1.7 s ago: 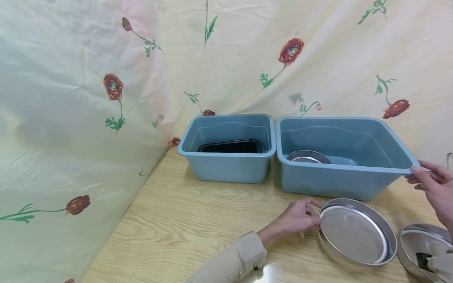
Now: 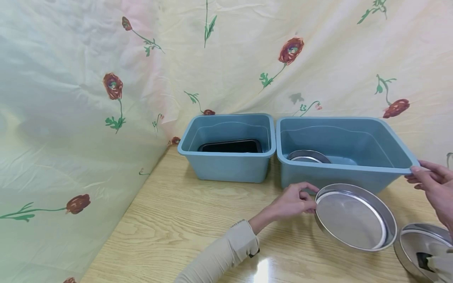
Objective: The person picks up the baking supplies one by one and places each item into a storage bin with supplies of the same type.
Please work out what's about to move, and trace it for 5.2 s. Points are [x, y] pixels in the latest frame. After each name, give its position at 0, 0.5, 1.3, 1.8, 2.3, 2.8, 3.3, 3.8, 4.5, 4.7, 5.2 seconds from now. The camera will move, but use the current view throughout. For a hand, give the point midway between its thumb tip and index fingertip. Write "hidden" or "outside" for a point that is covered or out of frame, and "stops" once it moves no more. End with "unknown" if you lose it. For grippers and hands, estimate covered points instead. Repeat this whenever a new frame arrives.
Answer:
round steel flour sieve: [355, 218] [356, 215] [356, 209] [356, 207] [354, 203] [353, 200] [353, 196] [355, 192] [354, 183] [350, 176] [348, 171]
left hand: [326, 200] [326, 198] [325, 192] [325, 189] [322, 186] [321, 182] [322, 179] [323, 175] [321, 168] [319, 164] [318, 159]

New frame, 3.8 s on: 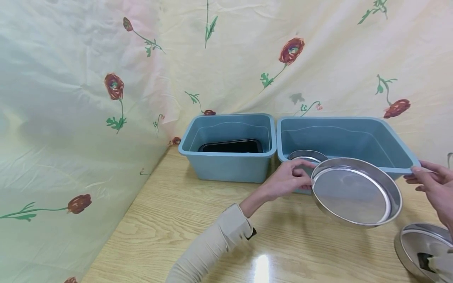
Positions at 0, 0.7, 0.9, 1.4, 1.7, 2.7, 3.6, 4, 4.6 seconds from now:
round steel flour sieve: [356, 192] [354, 183] [350, 176] [348, 171] [346, 168] [337, 151] [329, 139] [328, 137] [324, 136]
left hand: [323, 175] [322, 168] [319, 164] [319, 159] [317, 156] [311, 146] [309, 138] stops

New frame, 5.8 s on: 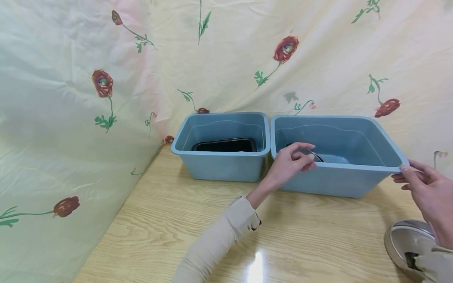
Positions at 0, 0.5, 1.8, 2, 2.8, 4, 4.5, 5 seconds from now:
left hand: [323, 153] [330, 167] [356, 199] [361, 204] [374, 216] [392, 231] [400, 236] [402, 237]

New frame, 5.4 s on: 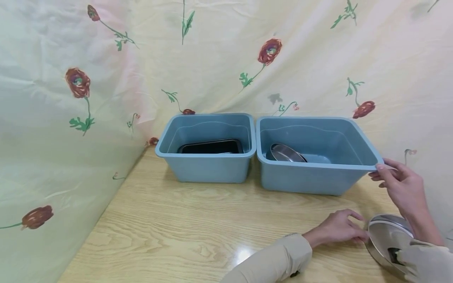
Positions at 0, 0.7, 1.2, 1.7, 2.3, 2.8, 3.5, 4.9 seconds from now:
round steel flour sieve: [396, 244] [396, 244] [397, 245] [396, 244] [392, 246] [384, 242] [376, 235] [355, 222]
left hand: [377, 230] [379, 230] [382, 233] [381, 231] [376, 230] [366, 224] [356, 217] [333, 205]

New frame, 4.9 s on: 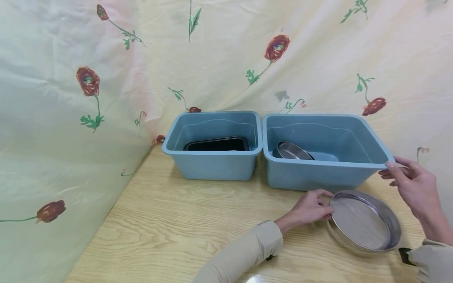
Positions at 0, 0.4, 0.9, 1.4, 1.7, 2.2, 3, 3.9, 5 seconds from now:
round steel flour sieve: [364, 222] [360, 218] [360, 217] [361, 218] [360, 217] [360, 217] [365, 216] [365, 212] [361, 198]
left hand: [342, 204] [337, 202] [336, 201] [335, 202] [333, 201] [333, 201] [336, 198] [333, 191] [329, 181]

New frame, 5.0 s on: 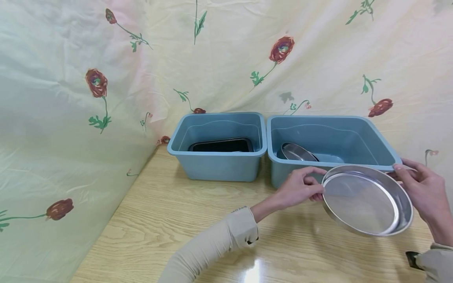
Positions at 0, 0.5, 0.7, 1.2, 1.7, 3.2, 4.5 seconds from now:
round steel flour sieve: [367, 200] [368, 195] [368, 193] [362, 185] [358, 174] [343, 153] [336, 143]
left hand: [334, 182] [334, 178] [334, 176] [330, 169] [326, 161] [317, 146] [314, 139]

